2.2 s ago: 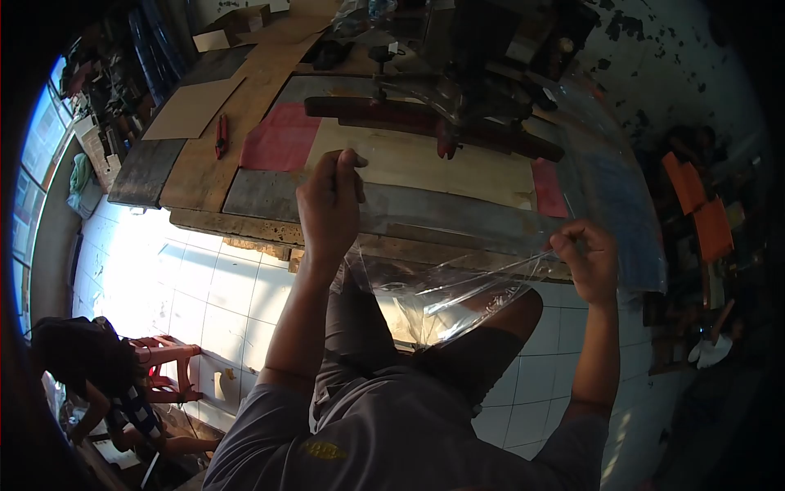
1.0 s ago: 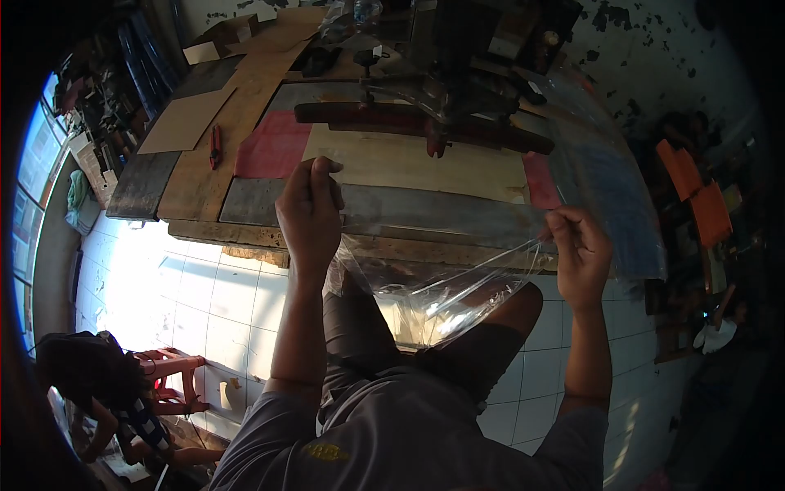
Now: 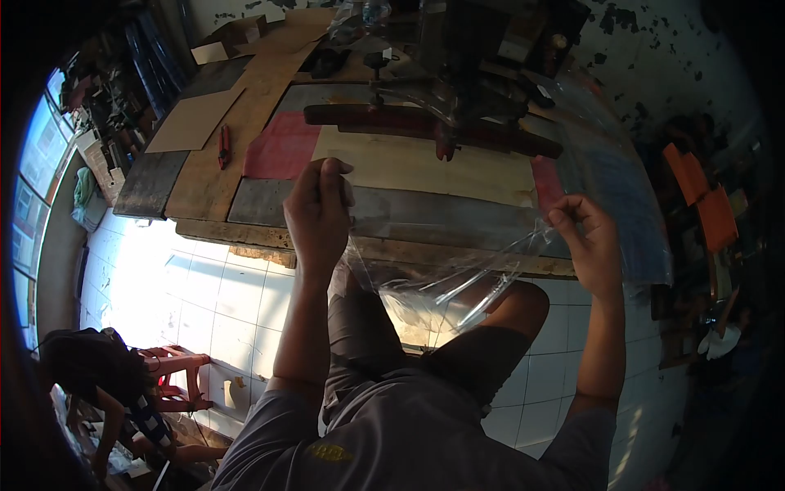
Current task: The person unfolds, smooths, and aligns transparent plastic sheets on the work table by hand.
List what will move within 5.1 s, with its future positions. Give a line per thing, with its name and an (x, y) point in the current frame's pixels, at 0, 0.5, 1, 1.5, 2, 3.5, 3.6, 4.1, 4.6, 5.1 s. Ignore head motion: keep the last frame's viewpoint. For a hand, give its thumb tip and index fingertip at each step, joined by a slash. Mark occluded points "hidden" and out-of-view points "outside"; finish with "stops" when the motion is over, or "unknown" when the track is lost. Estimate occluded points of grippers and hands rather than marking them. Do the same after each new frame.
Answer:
transparent plastic sheet: (442, 255) (446, 258) (451, 258) (438, 259) (437, 263) (438, 252) (438, 252) (435, 245) stops
left hand: (331, 162)/(347, 169) (351, 161)/(361, 165) (354, 158)/(362, 169) (347, 158)/(357, 170) (372, 154)/(365, 164) (373, 160)/(376, 153) (372, 159)/(376, 152) (373, 151)/(373, 146) stops
right hand: (553, 212)/(552, 211) (559, 202)/(555, 205) (562, 203)/(558, 203) (550, 201)/(547, 193) (519, 175)/(520, 176) (515, 183)/(509, 171) (515, 181)/(508, 170) (513, 172)/(506, 160) stops

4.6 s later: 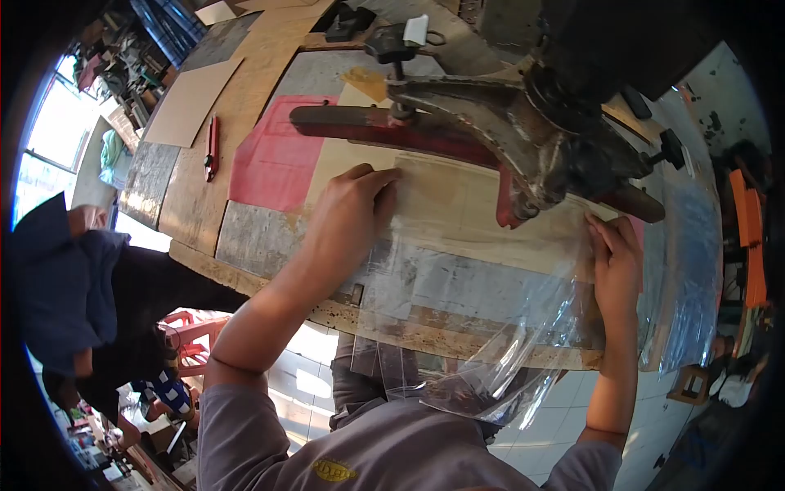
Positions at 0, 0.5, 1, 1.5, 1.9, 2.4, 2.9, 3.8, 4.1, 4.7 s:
left hand: (393, 187)/(397, 170) (391, 188)/(393, 172) (393, 187)/(399, 173) (394, 188)/(396, 171) (361, 254)/(365, 227) (313, 324)/(304, 283) stops
right hand: (597, 235)/(591, 214) (598, 235)/(591, 213) (597, 233)/(593, 217) (597, 235)/(595, 218) (610, 293)/(609, 277) (627, 309)/(630, 300) (633, 311)/(633, 304) stops

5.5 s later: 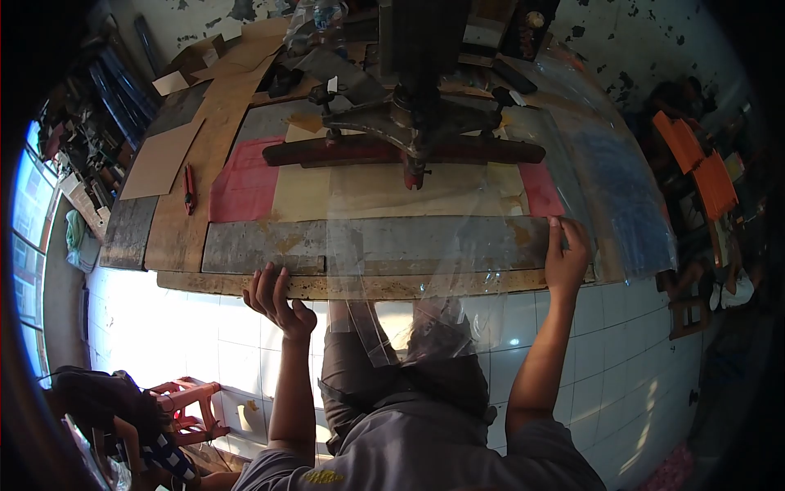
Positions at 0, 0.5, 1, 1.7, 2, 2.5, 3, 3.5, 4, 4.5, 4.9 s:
transparent plastic sheet: (413, 249) (413, 249) (413, 249) (417, 256) (432, 273) (431, 275) (432, 276) (434, 277) (431, 278) (431, 278) (498, 261)
left hand: (295, 299)/(283, 269) (295, 299)/(281, 269) (327, 238)/(320, 211) (344, 226)/(332, 201) (358, 234)/(341, 199) (344, 223)/(329, 200) (345, 226)/(333, 202) (348, 228)/(336, 200) (342, 227)/(334, 201) (342, 224)/(332, 198) (377, 284)/(365, 262)
right hand: (555, 221)/(554, 219) (555, 222)/(555, 219) (527, 208)/(533, 193) (513, 180)/(511, 183) (554, 225)/(549, 221) (553, 226)/(550, 224) (551, 223)/(546, 221) (547, 220)/(543, 219) (545, 224)/(542, 221) (542, 231)/(537, 226) (647, 284)/(635, 269)

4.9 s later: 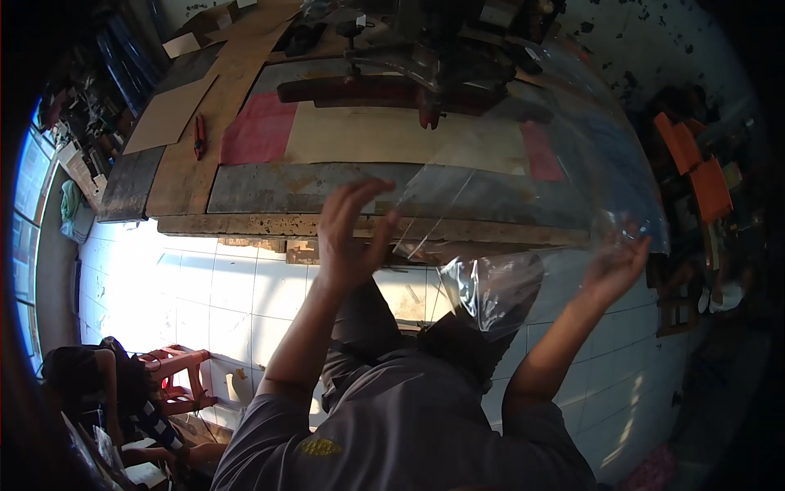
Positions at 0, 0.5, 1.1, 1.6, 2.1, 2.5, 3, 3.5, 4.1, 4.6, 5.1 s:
transparent plastic sheet: (503, 215) (558, 268) (543, 299) (557, 308) (550, 352) (495, 297) (469, 307) (476, 308) (484, 307) (480, 311) (476, 308)
left hand: (393, 211)/(385, 185) (482, 314)/(481, 260) (426, 345)/(435, 326) (461, 349)/(524, 376) (473, 399)/(498, 393) (520, 254)/(525, 272) (499, 325)/(506, 317) (494, 305)/(508, 292) (438, 302)/(431, 285) (403, 268)/(390, 259) (411, 266)/(408, 230)
right hand: (645, 243)/(633, 228) (696, 311)/(698, 279) (691, 322)/(691, 304) (685, 326)/(680, 307) (650, 331)/(643, 325) (569, 289)/(579, 275) (480, 334)/(511, 277) (500, 310)/(511, 287) (555, 294)/(557, 288) (602, 287)/(595, 281) (589, 275)/(582, 272)

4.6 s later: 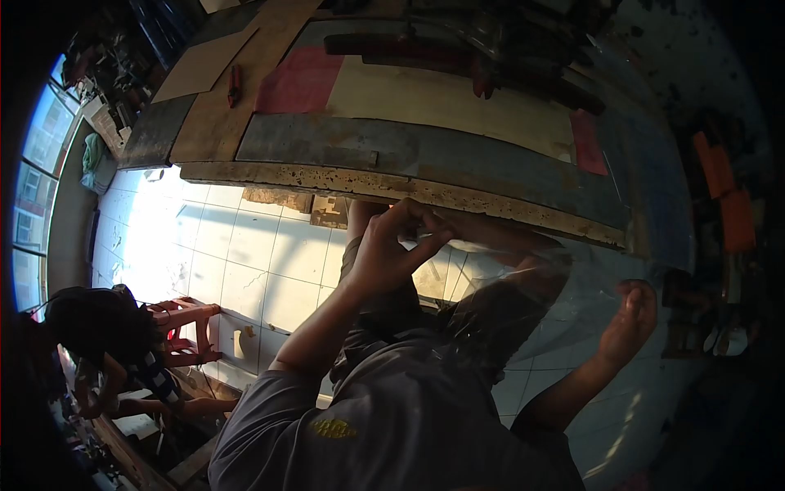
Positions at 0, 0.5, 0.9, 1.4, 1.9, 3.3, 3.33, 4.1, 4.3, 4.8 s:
transparent plastic sheet: (515, 295) (512, 291) (488, 276) (495, 294) (553, 259) (434, 243) (436, 244) (442, 238) (456, 244) (479, 207)
left hand: (441, 238)/(429, 226) (453, 235)/(454, 196) (450, 204)/(456, 190) (539, 244)/(556, 215) (506, 303)/(545, 216) (451, 281)/(449, 250) (453, 278)/(450, 250) (463, 265)/(460, 236) (459, 256)/(456, 213) (480, 158)/(463, 113)
right hand: (635, 290)/(629, 283) (622, 277)/(616, 272) (575, 289)/(572, 281) (550, 261)/(556, 237) (688, 239)/(680, 221) (462, 208)/(455, 195) (463, 200)/(454, 188) (503, 160)/(493, 154) (509, 197)/(502, 192) (522, 174)/(535, 147)

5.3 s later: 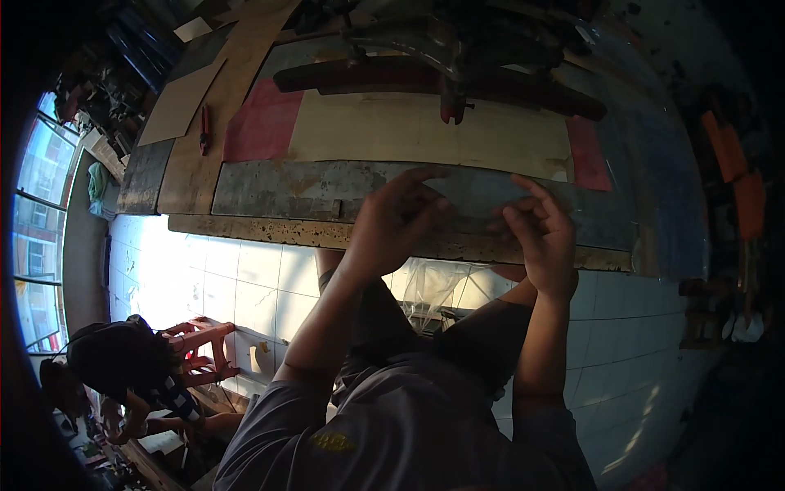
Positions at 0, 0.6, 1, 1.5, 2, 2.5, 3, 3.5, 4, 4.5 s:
transparent plastic sheet: (454, 252) (444, 255) (441, 259) (439, 297) (427, 316) (421, 309) (429, 305) (425, 309) (420, 312) (418, 314)
left hand: (442, 207)/(440, 170) (434, 198)/(436, 168) (436, 197)/(430, 158) (429, 227)/(411, 163) (397, 186)/(350, 80) (404, 204)/(340, 70) (407, 194)/(345, 79) (408, 199)/(354, 84) (405, 201)/(351, 88) (404, 205)/(354, 94)
right hand: (508, 210)/(513, 180) (510, 208)/(506, 186) (492, 218)/(501, 181) (495, 235)/(501, 206) (531, 198)/(528, 170) (526, 196)/(523, 167) (529, 189)/(526, 164) (530, 195)/(527, 173) stops

